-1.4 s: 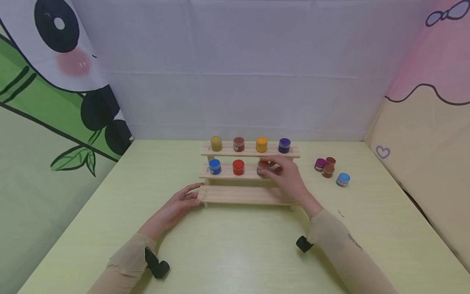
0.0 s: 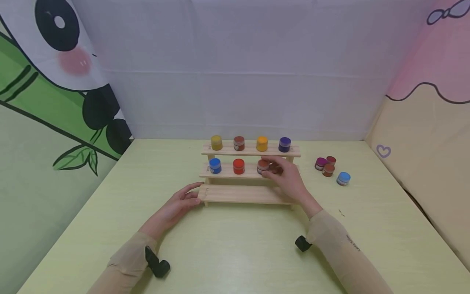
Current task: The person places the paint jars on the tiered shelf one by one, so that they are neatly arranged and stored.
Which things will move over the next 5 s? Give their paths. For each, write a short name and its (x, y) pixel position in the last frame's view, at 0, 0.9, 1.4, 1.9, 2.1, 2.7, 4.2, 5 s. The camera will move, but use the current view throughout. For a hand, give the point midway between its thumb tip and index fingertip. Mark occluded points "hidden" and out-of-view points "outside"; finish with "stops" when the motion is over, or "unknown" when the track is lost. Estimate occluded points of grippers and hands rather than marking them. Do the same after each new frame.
right hand: (256, 165) (255, 166) (255, 165) (256, 165) (257, 165) (271, 165) (324, 166) (330, 173)

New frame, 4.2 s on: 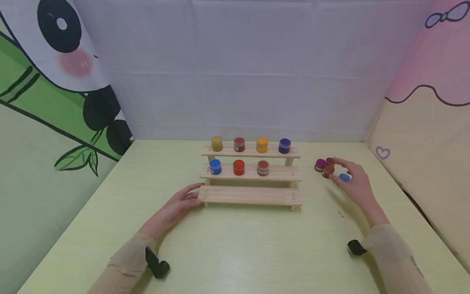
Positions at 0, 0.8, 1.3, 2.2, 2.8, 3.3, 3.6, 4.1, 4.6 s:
light blue paint jar: (344, 179) (344, 179) (343, 180) (342, 181) (341, 182) (341, 182) (340, 183) (339, 180) (331, 171)
right hand: (324, 167) (330, 174) (333, 178) (335, 180) (334, 180) (334, 180) (333, 180) (331, 177) (324, 169)

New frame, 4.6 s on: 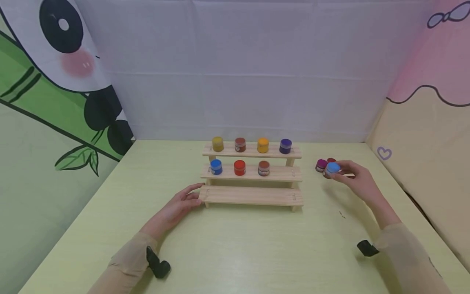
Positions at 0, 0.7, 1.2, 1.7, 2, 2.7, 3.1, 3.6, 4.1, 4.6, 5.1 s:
light blue paint jar: (332, 170) (317, 166) (303, 167) (294, 168) (291, 169) (287, 169) stops
right hand: (325, 169) (308, 166) (295, 167) (287, 167) (283, 167) (280, 168) (281, 168) (281, 167) (281, 167) (282, 167) (291, 164)

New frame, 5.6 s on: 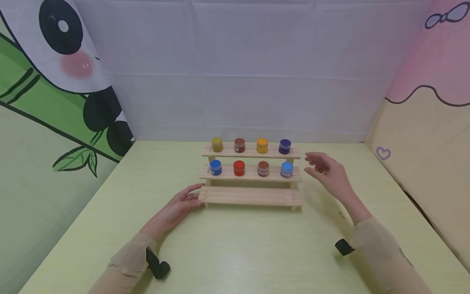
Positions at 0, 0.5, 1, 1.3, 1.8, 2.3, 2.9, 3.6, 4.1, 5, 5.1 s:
brown paint jar: (329, 171) (329, 171) (329, 171) (329, 171) (329, 171) (329, 173) (329, 177) (328, 177) (325, 177) (317, 171) (316, 171)
right hand: (299, 161) (306, 160) (314, 163) (318, 163) (319, 166) (317, 170) (317, 177) (318, 177) (314, 177) (308, 171) (307, 171)

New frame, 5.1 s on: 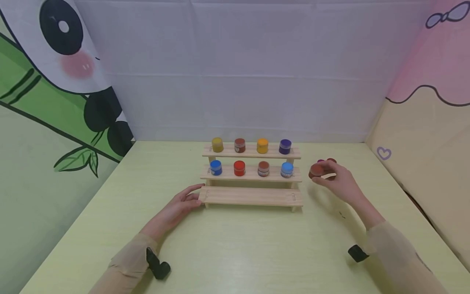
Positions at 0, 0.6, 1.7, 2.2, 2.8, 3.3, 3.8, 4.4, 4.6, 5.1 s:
brown paint jar: (316, 171) (306, 178) (279, 194) (268, 197) (252, 198) (237, 196) (225, 192) (217, 190) stops
right hand: (307, 171) (296, 178) (270, 193) (259, 198) (243, 198) (229, 196) (218, 192) (210, 189) stops

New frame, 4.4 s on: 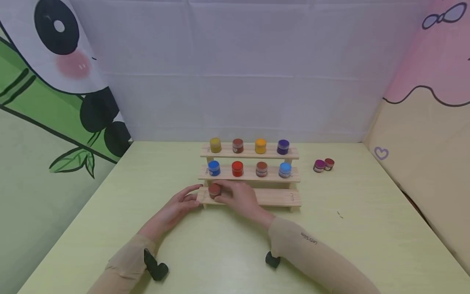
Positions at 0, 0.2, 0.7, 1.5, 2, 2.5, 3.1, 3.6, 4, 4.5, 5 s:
right hand: (208, 189) (207, 190) (206, 191) (213, 193) (238, 193) (267, 170) (298, 150) (305, 153) (307, 159) (309, 164) (309, 164)

